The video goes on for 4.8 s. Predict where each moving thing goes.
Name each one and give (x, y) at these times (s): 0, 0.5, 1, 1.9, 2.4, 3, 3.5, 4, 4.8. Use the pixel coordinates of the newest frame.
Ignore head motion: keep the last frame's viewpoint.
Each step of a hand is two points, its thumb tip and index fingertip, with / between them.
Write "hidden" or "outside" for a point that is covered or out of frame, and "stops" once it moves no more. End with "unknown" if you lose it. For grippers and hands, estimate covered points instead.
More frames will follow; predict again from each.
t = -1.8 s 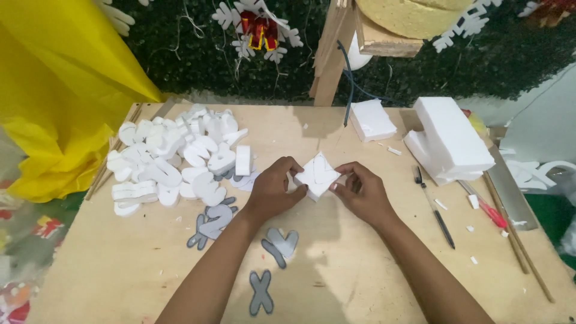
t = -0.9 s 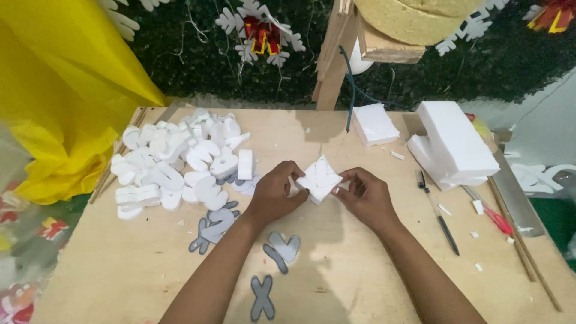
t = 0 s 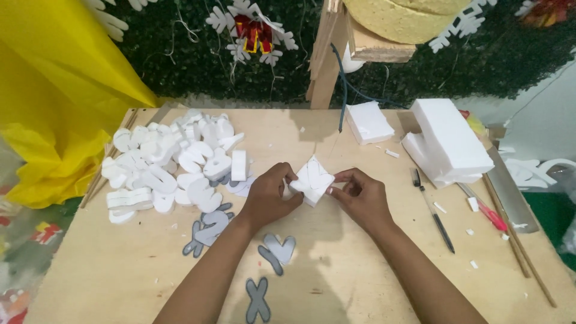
white foam block with traced letter: (312, 180) (311, 181) (310, 183) (309, 185) (310, 189) (317, 208) (319, 215) (337, 198) (331, 188)
left hand: (302, 196)/(294, 184) (302, 199)/(292, 188) (303, 201)/(292, 190) (304, 204)/(290, 193) (307, 207)/(292, 197) (301, 189)/(290, 196) (314, 198)/(304, 200) (300, 197)/(292, 193) (306, 205)/(301, 198)
right hand: (333, 193)/(336, 183) (330, 191)/(332, 181) (331, 193)/(330, 181) (331, 195)/(329, 181) (332, 196)/(329, 181) (321, 232)/(326, 188) (318, 240)/(328, 183) (336, 220)/(342, 179) (328, 208)/(341, 174)

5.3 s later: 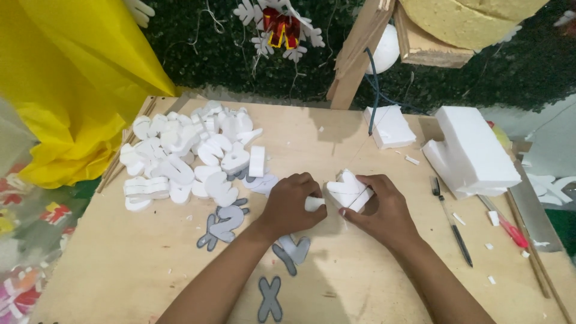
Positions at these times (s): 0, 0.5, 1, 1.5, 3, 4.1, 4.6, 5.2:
left hand: (325, 207)/(319, 200) (324, 207)/(318, 200) (326, 207)/(319, 199) (326, 207)/(320, 198) (331, 210)/(324, 194) stops

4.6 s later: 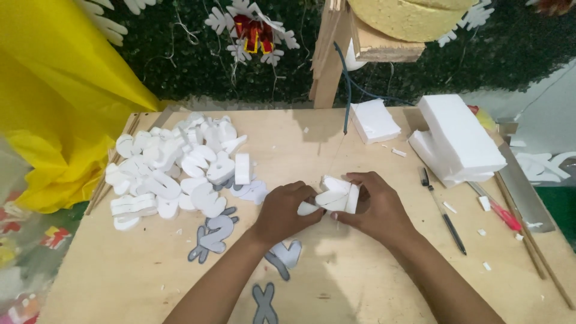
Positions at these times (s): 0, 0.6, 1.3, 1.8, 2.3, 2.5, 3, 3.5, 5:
left hand: (326, 210)/(315, 200) (323, 209)/(316, 198) (322, 206)/(317, 195) (324, 206)/(317, 197) (324, 207)/(316, 197) (324, 207)/(315, 198) (324, 207)/(314, 199) (324, 208)/(314, 200) (325, 209)/(319, 173)

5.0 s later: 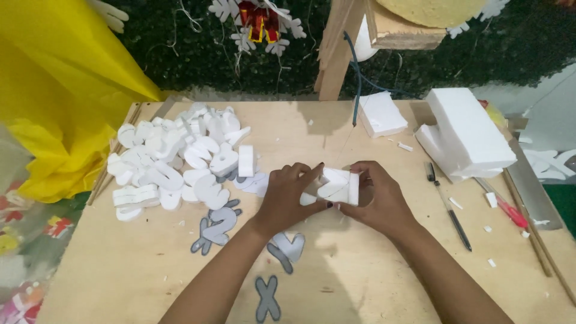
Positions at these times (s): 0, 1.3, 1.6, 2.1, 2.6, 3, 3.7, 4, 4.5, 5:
white foam block with traced letter: (338, 186) (339, 184) (337, 183) (337, 182) (335, 181) (336, 181) (333, 179) stops
right hand: (339, 208)/(351, 170) (340, 205)/(353, 171) (339, 204)/(353, 168) (339, 202)/(355, 165) (337, 200)/(354, 163) (336, 200)/(354, 163) (335, 200)/(351, 162) (335, 199)/(350, 162) (334, 197)/(349, 161) (330, 197)/(351, 158)

